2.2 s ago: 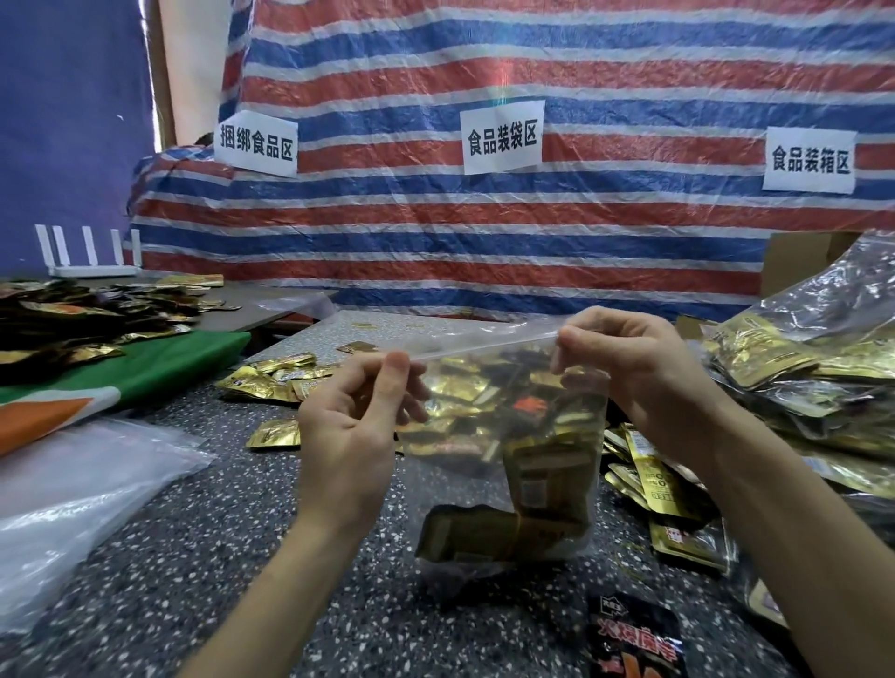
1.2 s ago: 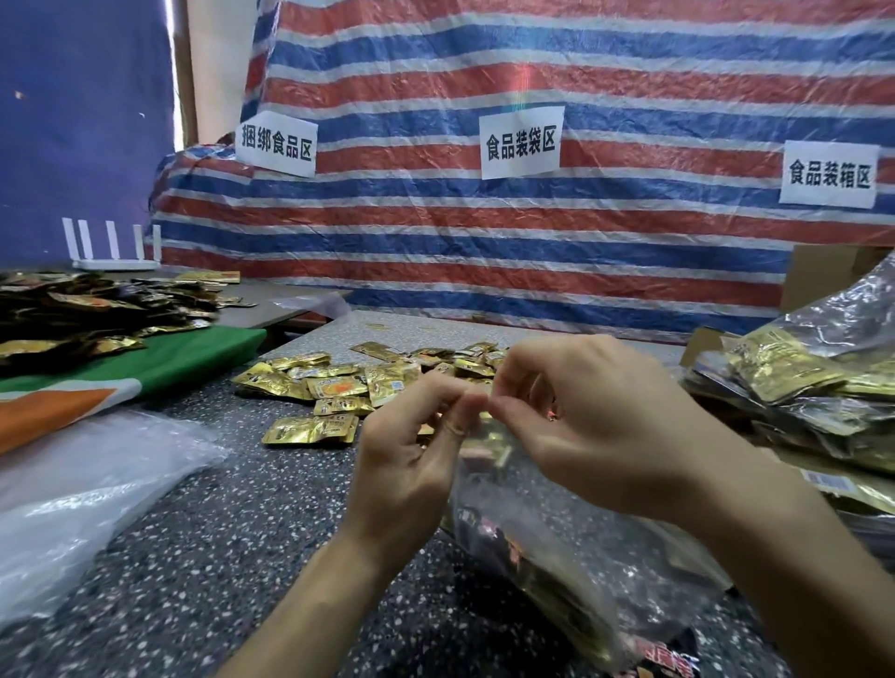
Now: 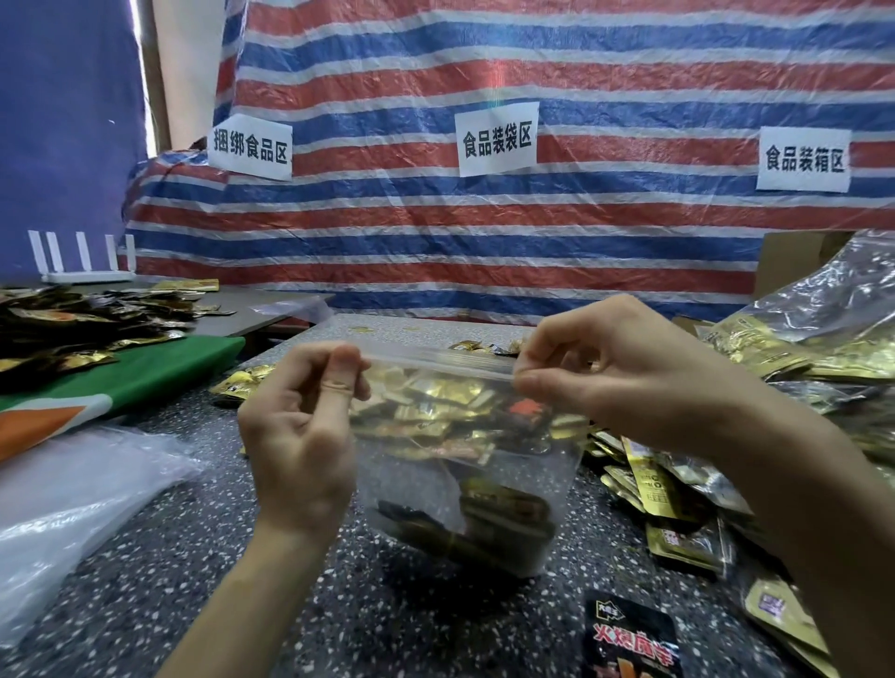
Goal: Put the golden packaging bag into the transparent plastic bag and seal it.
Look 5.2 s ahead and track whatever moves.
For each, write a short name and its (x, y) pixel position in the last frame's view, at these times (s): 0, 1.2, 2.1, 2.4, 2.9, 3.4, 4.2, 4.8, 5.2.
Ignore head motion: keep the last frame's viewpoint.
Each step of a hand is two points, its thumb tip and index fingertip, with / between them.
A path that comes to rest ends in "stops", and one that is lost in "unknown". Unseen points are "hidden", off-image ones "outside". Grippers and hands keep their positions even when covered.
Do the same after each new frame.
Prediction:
clear zip bag with gold packets: (464, 461) (403, 437) (479, 465) (461, 463) (464, 458) (477, 464) (544, 455) (591, 431) (536, 456)
left hand: (344, 346)/(367, 362) (282, 318)/(303, 333) (503, 340)/(470, 326) (502, 367)/(478, 366) (487, 353)/(483, 362) (463, 360)/(464, 370) (492, 350)/(470, 376) (433, 381)/(428, 405) (409, 351)/(410, 376)
right hand: (505, 382)/(517, 396) (476, 393)/(479, 403) (515, 347)/(519, 355) (510, 353)/(512, 361) (493, 350)/(493, 356) (475, 364)/(482, 367) (498, 363)/(511, 375) (538, 362)/(548, 366) (562, 466)/(560, 474)

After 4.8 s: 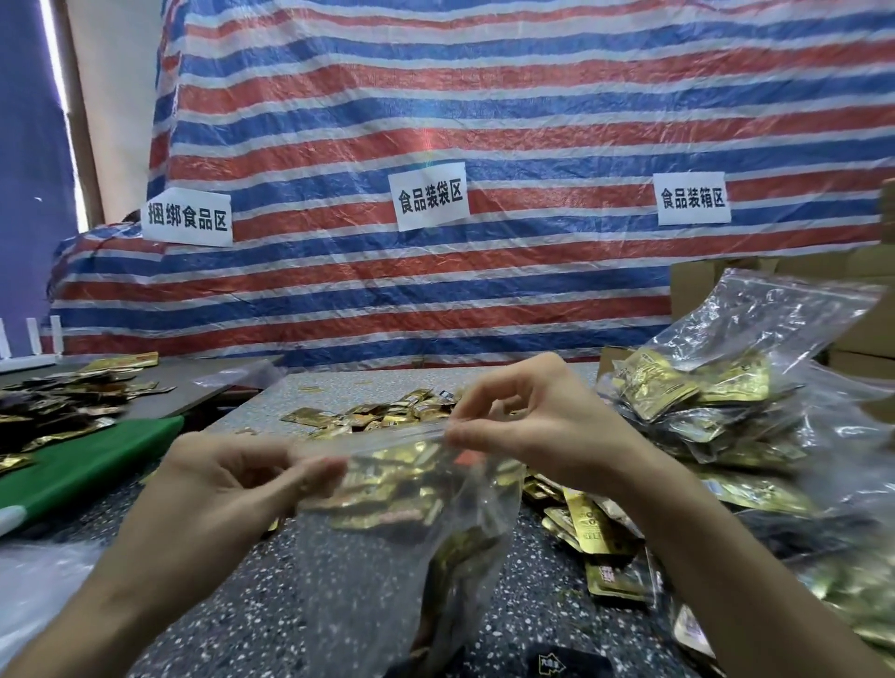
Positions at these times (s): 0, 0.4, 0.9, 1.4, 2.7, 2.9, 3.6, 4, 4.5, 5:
clear zip bag with gold packets: (406, 545) (409, 549) (663, 342) (684, 355) (687, 384) stops
clear zip bag with red seal line: hidden hidden hidden hidden hidden hidden outside (148, 538) (413, 585) (425, 602)
left hand: (337, 472)/(334, 496) (321, 439)/(328, 460) (393, 521)/(393, 519) (453, 534)/(455, 541) (450, 476)/(456, 485) (339, 521)/(341, 517) (21, 612)/(4, 636) (264, 484)/(255, 486) (448, 622)/(433, 616) (431, 591)/(429, 614)
right hand: (439, 437)/(447, 440) (480, 528)/(482, 535) (702, 314)/(686, 314) (751, 352)/(750, 334) (496, 429)/(491, 448) (418, 524)/(414, 535) (429, 578)/(420, 584) (427, 532)/(429, 558) (461, 573)/(457, 597) (416, 578)/(458, 596)

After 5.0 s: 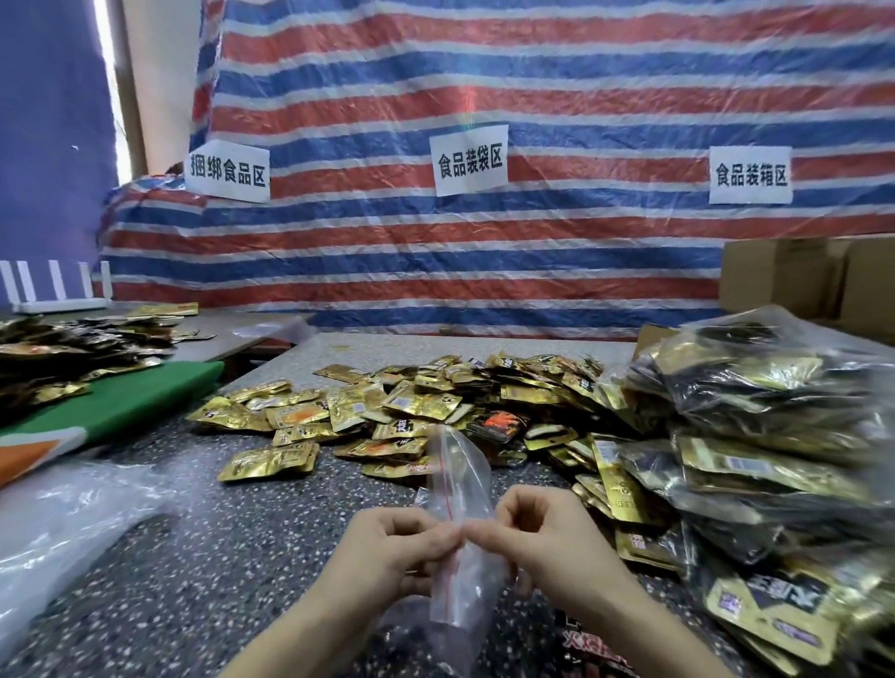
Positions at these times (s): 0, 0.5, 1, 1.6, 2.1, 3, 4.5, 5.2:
clear zip bag with red seal line: (461, 545) (438, 544) (455, 541) (491, 522) (494, 503) (538, 509) (499, 506) (498, 503)
gold snack packet bundle: (399, 470) hidden hidden (409, 450) (431, 356) (562, 463) (488, 548) (487, 548)
gold snack packet bundle: (380, 449) (380, 449) (380, 449) (380, 449) (380, 449) (380, 449) (409, 417) (512, 381)
left hand: (469, 536)/(464, 558) (420, 509)/(398, 527) (401, 454)/(415, 462) (433, 460)/(437, 441) (394, 329)/(416, 348) (540, 458)/(535, 432) (420, 401)/(411, 351) (530, 384)/(525, 326)
right hand: (455, 522)/(495, 543) (487, 517)/(503, 550) (510, 484)/(516, 507) (553, 448)/(535, 487) (559, 452)/(554, 483) (607, 432)/(580, 461) (581, 442)/(566, 465) (587, 437)/(567, 460)

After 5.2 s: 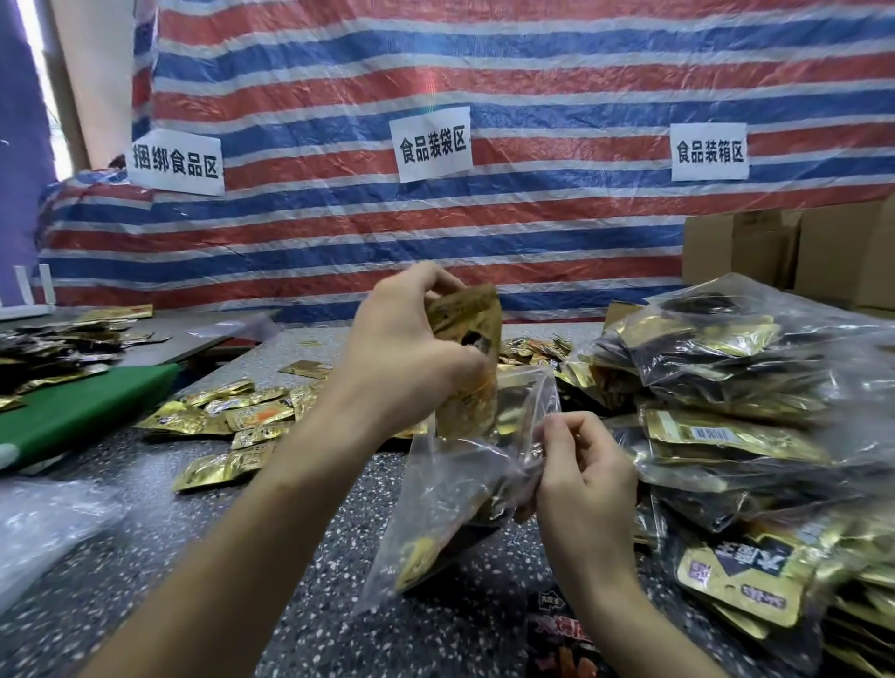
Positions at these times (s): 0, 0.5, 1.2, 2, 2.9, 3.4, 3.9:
clear zip bag with red seal line: (461, 489) (456, 487) (438, 477) (465, 464) (449, 448) (458, 447) (459, 456)
gold snack packet bundle: (445, 538) (429, 542) (434, 542) (441, 516) (428, 500) (437, 498) (440, 511)
gold snack packet bundle: (466, 361) (477, 502) (455, 510) (482, 470) (489, 461) (491, 457) (483, 463)
left hand: (487, 364)/(478, 303) (421, 429)/(425, 415) (375, 334)/(376, 321) (360, 416)/(375, 391) (368, 347)/(361, 350) (389, 334)/(378, 345) (394, 346)/(394, 365)
right hand: (550, 415)/(530, 440) (533, 402)/(523, 433) (479, 392)/(515, 334) (507, 368)/(507, 392) (540, 366)/(528, 374) (536, 349)/(542, 359) (533, 346)/(535, 356)

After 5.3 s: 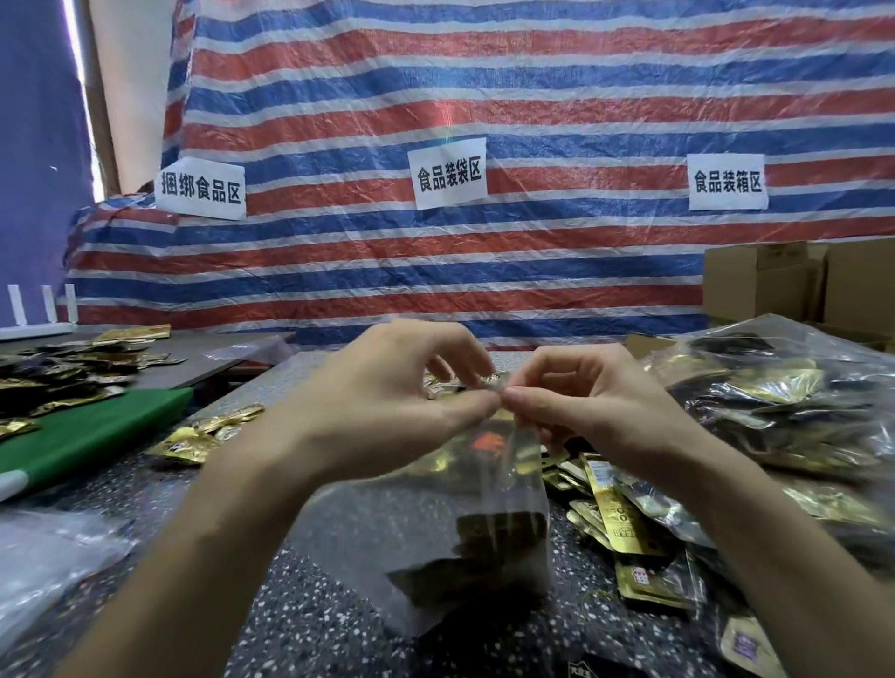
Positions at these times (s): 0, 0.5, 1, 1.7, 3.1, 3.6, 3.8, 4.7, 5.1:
clear zip bag with red seal line: (441, 510) (431, 514) (437, 517) (468, 505) (474, 516) (501, 515) (508, 519) (540, 512) (550, 513)
gold snack packet bundle: (441, 584) (424, 574) (437, 583) (451, 557) (446, 559) (475, 563) (476, 560) (492, 559) (504, 563)
gold snack packet bundle: (503, 545) (484, 551) (490, 548) (511, 531) (512, 543) (553, 552) (557, 556) (563, 575) (582, 573)
left hand: (503, 396)/(497, 383) (481, 403)/(477, 416) (492, 416)/(485, 425) (481, 402)/(477, 413) (484, 397)/(473, 411) (470, 404)/(469, 411) (498, 406)/(489, 407) (471, 379)/(464, 389) (494, 378)/(490, 395)
right hand: (510, 404)/(507, 410) (496, 424)/(489, 411) (489, 415)/(493, 412) (503, 394)/(514, 402) (486, 413)/(492, 414) (513, 401)/(513, 403) (502, 399)/(509, 405) (490, 396)/(491, 395) (479, 378)/(485, 387)

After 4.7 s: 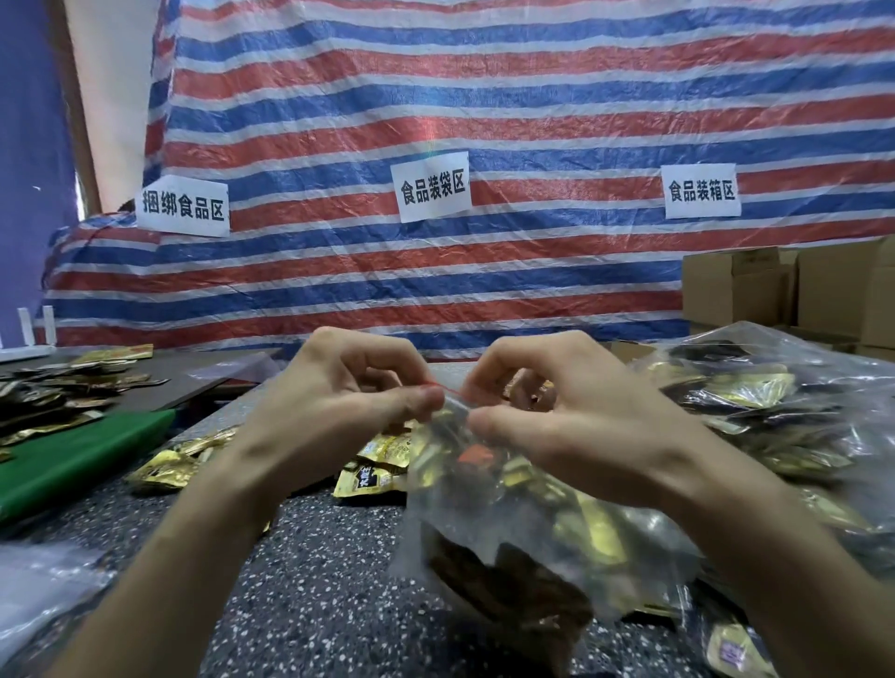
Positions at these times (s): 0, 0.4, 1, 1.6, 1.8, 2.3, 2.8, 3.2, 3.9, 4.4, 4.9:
clear zip bag with red seal line: (517, 531) (526, 532) (450, 489) (424, 481) (404, 480) (548, 387) (719, 343) (677, 364) (644, 380) stops
gold snack packet bundle: (473, 580) (483, 585) (416, 548) (393, 538) (371, 533) (516, 411) (680, 362) hidden hidden hidden hidden
gold snack packet bundle: (543, 594) (560, 591) (492, 567) (462, 564) (433, 544) (525, 475) (692, 385) hidden hidden hidden hidden
left hand: (448, 399)/(442, 409) (470, 398)/(467, 415) (366, 361)/(369, 374) (348, 346)/(354, 366) (385, 331)/(391, 352) (497, 336)/(479, 306) (626, 452)/(627, 411) (605, 423)/(606, 411) (217, 543)/(221, 525) (2, 621)/(10, 621) (188, 441)/(182, 472)
right hand: (467, 415)/(469, 413) (456, 397)/(462, 406) (500, 400)/(510, 418) (522, 415)/(555, 440) (507, 509)/(505, 426) (542, 405)/(538, 418) (746, 347)/(841, 287) (673, 324)/(763, 270) (441, 579)/(445, 576) (449, 568)/(459, 573) (452, 534)/(463, 566)

